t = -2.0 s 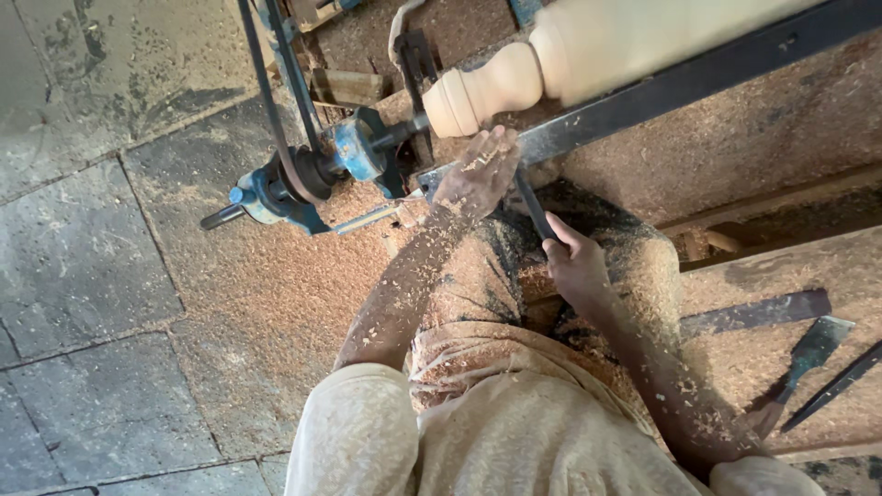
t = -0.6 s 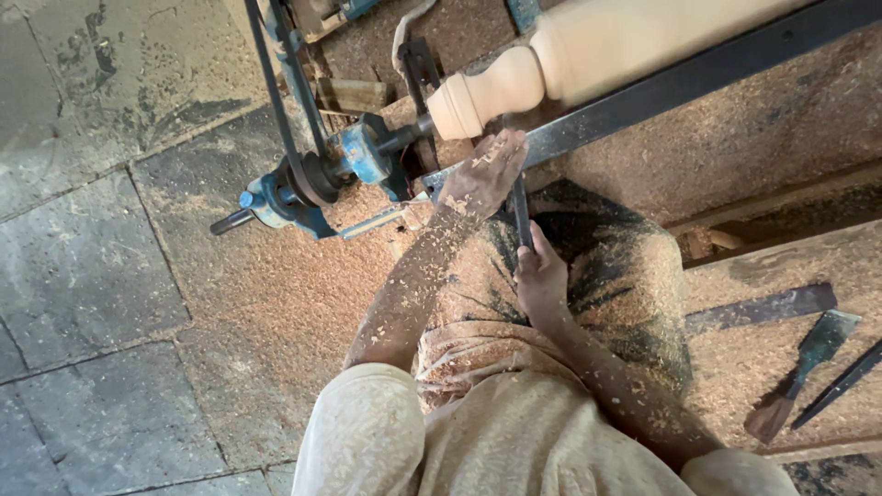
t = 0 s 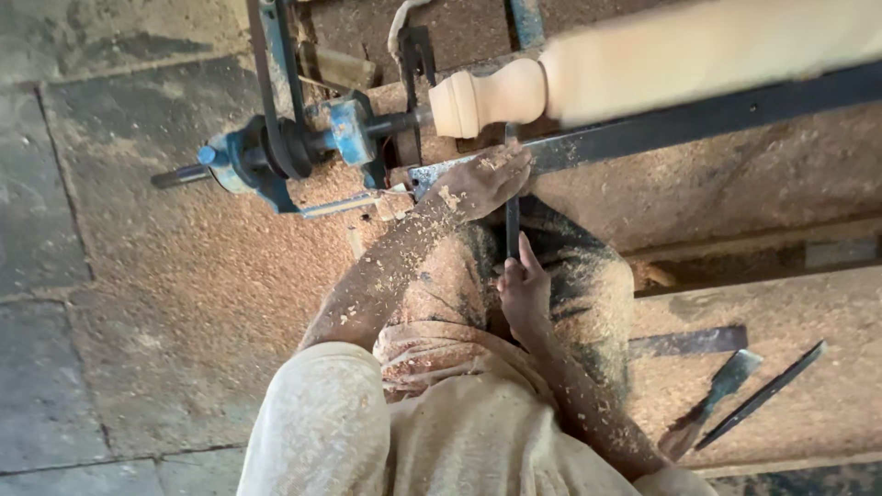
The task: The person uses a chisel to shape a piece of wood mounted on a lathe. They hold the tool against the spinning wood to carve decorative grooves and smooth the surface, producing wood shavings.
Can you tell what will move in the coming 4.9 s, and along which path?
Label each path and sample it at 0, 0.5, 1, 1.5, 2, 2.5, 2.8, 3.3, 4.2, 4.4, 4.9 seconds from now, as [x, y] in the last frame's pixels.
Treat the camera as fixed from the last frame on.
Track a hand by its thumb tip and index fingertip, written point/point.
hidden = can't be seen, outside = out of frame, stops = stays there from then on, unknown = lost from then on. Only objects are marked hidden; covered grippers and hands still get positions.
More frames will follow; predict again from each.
dark round-nosed chisel: [513, 214] [517, 219] [519, 219] [524, 214] [537, 207] [522, 217] [528, 215] [535, 215] [537, 212] [540, 209] [550, 218]
left hand: [497, 186]/[527, 169] [497, 182]/[523, 166] [494, 181]/[519, 160] [494, 179]/[518, 159] [424, 208]/[490, 151] [511, 186]/[539, 168] [511, 185]/[537, 167] [512, 184]/[533, 163] [529, 180]/[533, 161] [528, 176]/[531, 154] [518, 177]/[517, 144]
right hand: [507, 262]/[517, 235] [517, 262]/[525, 233] [527, 257]/[533, 226] [541, 251]/[541, 219] [565, 241]/[559, 212] [524, 266]/[534, 237] [534, 267]/[542, 237] [547, 262]/[553, 231] [548, 260]/[552, 228] [553, 253]/[555, 220] [572, 258]/[569, 224]

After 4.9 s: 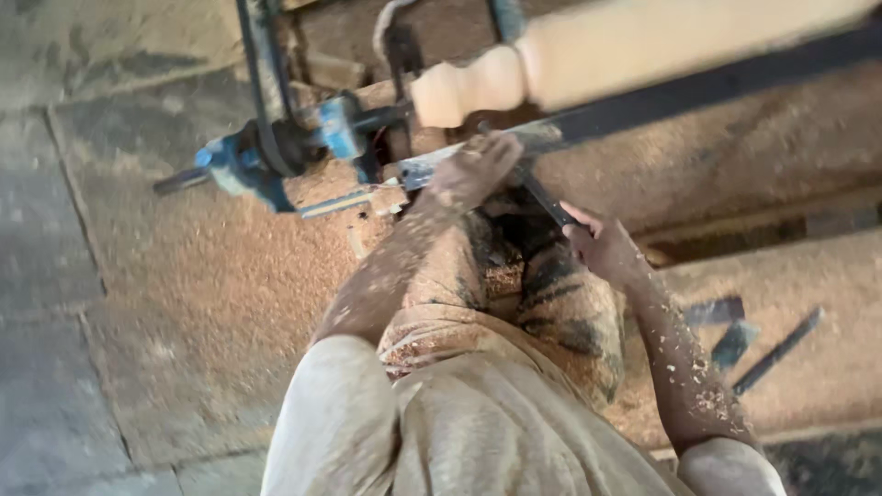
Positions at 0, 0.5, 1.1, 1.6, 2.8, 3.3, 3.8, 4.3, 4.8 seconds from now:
dark round-nosed chisel: [546, 201] [592, 326] [623, 297] stops
flat chisel with pointed tang: [777, 353] [777, 353] [802, 386] [516, 206] [508, 150] [482, 183] [479, 179] [493, 164] [508, 155]
left hand: [511, 161]/[508, 129] [343, 255]/[338, 252] [620, 190]/[615, 165] [480, 182]/[496, 150] [469, 158]/[492, 127] [465, 165]/[484, 138] [466, 163]/[479, 137] [460, 156]/[485, 131] [465, 154]/[491, 127]
right hand: [567, 234]/[563, 203] [604, 398]/[608, 388] [741, 387]/[748, 396] [521, 247]/[516, 244] [525, 194]/[520, 186] [488, 220]/[481, 207] [487, 215]/[491, 191] [505, 197]/[503, 172] [523, 190]/[516, 167]

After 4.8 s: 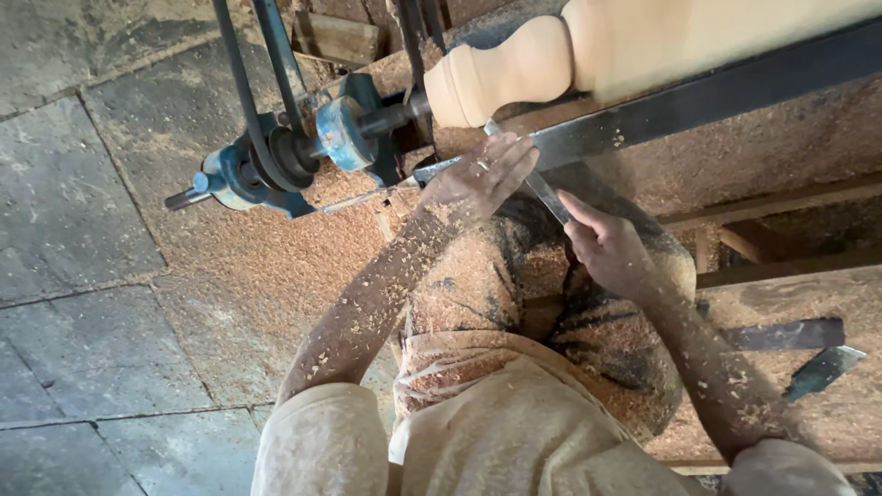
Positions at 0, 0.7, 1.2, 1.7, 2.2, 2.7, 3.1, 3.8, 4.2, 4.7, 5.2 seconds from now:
flat chisel with pointed tang: [551, 201] [570, 184] [571, 179] [528, 214] [495, 235] [465, 250] [445, 243] [429, 237] [442, 242] [471, 243] [488, 230]
left hand: [497, 182]/[530, 151] [469, 225]/[518, 148] [469, 148]/[519, 129] [519, 190]/[519, 155] [499, 183]/[499, 159] [471, 183]/[473, 168] [450, 202]/[460, 184] [435, 201]/[440, 181] [443, 190]/[449, 170] [452, 198]/[469, 171] [471, 187]/[480, 168]
right hand: [572, 229]/[564, 194] [592, 208]/[579, 177] [594, 204]/[580, 175] [538, 241]/[543, 204] [494, 256]/[508, 220] [456, 265]/[468, 241] [443, 264]/[450, 243] [417, 251]/[434, 221] [435, 255]/[447, 225] [464, 256]/[466, 227] [487, 251]/[492, 218]

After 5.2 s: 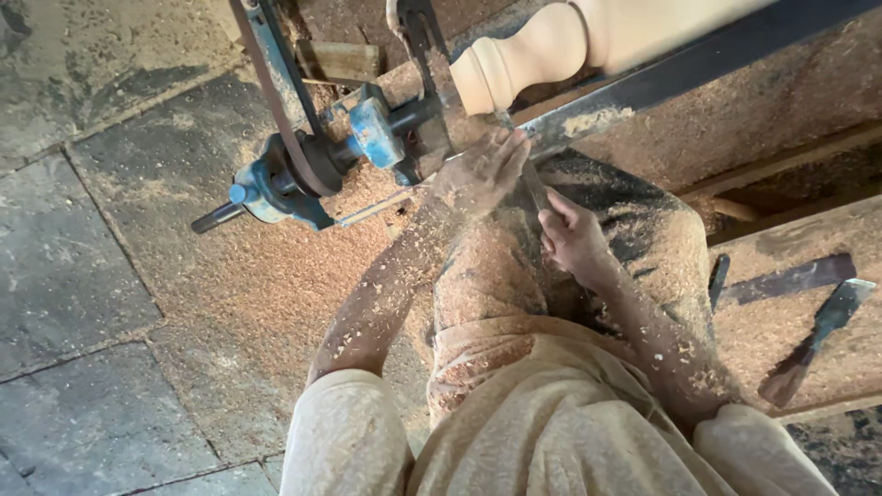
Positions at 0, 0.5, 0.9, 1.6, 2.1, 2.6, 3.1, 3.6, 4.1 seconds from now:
flat chisel with pointed tang: [539, 197] [557, 186] [565, 180] [493, 215] [480, 218] [517, 207] [568, 179] [593, 164] [608, 156]
left hand: [517, 159]/[526, 137] [526, 179]/[537, 136] [527, 171]/[546, 135] [500, 172]/[500, 142] [484, 174]/[495, 145] [497, 170]/[518, 140] [516, 156]/[543, 129] [529, 163]/[559, 128] [533, 155]/[565, 121]
right hand: [542, 216]/[537, 188] [565, 207]/[559, 179] [575, 204]/[571, 178] [484, 225]/[488, 203] [468, 227]/[473, 203] [512, 221]/[510, 198] [571, 200]/[564, 173] [604, 184]/[589, 160] [619, 171]/[607, 150]

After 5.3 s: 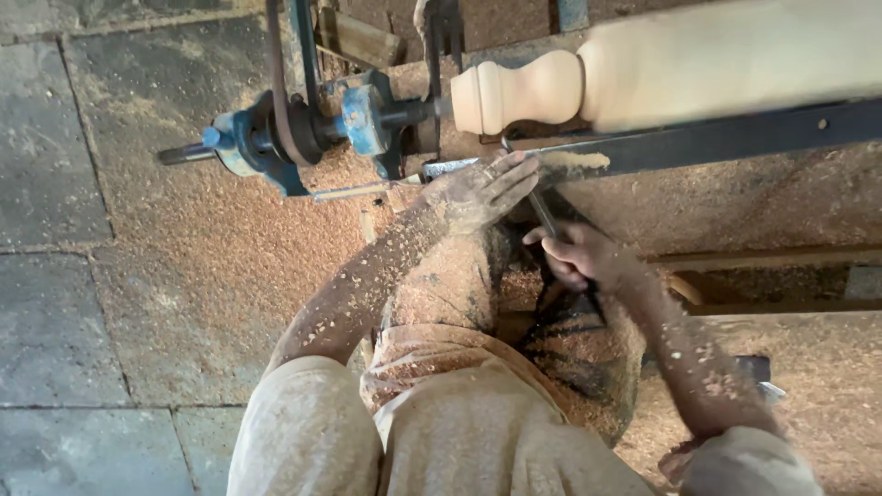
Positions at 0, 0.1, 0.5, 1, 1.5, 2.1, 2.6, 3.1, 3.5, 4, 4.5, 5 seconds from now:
dark round-nosed chisel: [641, 352] [641, 352] [641, 352] [641, 352] [641, 352] [641, 352] [641, 352] [641, 352] [641, 352] [634, 375] [526, 273] [490, 255]
flat chisel with pointed tang: [549, 225] [538, 225] [509, 220] [443, 236] [436, 225] [443, 228] [592, 257] [667, 457] [645, 399] stops
left hand: [498, 200]/[535, 170] [498, 199]/[532, 167] [488, 194]/[516, 160] [440, 207]/[468, 176] [450, 193]/[469, 168] [461, 183]/[474, 153] [457, 211]/[457, 174] [542, 261]/[529, 217] [531, 320]/[525, 278] [387, 283]/[380, 257] [462, 237]/[485, 222] [468, 218]/[490, 189]
right hand: [547, 236]/[532, 230] [535, 232]/[517, 238] [514, 227]/[510, 221] [453, 239]/[446, 233] [447, 235]/[442, 226] [446, 232]/[440, 227] [579, 288]/[568, 290] [636, 454]/[647, 440] [652, 439]/[656, 445] [620, 409]/[622, 403] [546, 309]/[537, 318] [490, 289]/[502, 257]

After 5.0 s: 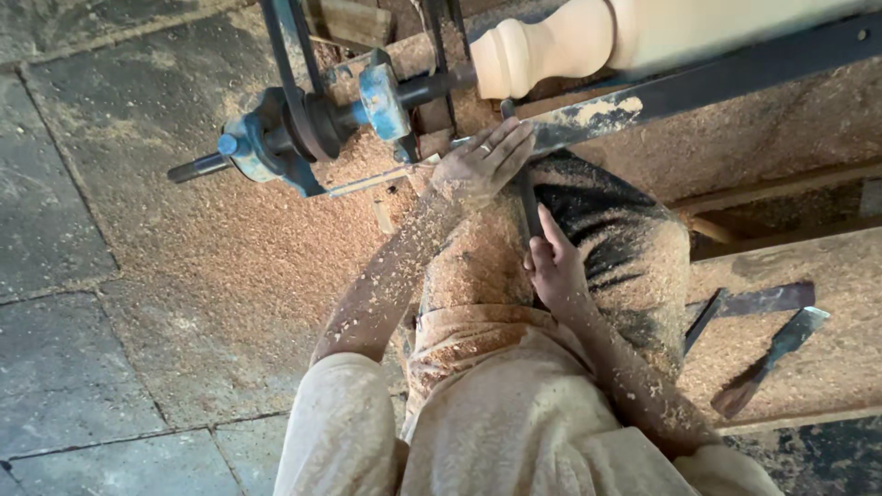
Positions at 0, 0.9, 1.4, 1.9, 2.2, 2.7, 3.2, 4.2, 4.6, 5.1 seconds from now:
dark round-nosed chisel: [529, 207] [531, 201] [532, 199] [531, 196] [531, 196] [532, 195] [531, 193] [530, 188] stops
left hand: [504, 171]/[525, 136] [505, 153]/[523, 126] [503, 162]/[516, 121] [531, 157]/[550, 114] [515, 163]/[533, 125] [515, 156]/[529, 121] [512, 153]/[524, 120] [509, 138]/[523, 117] [498, 155]/[517, 122] [504, 155]/[518, 120]
right hand: [533, 241]/[538, 208] [537, 235]/[542, 199] [537, 231]/[542, 194] [537, 227]/[542, 191] [538, 227]/[543, 191] [538, 225]/[543, 190] [537, 224]/[542, 188] [537, 221]/[543, 184] stops

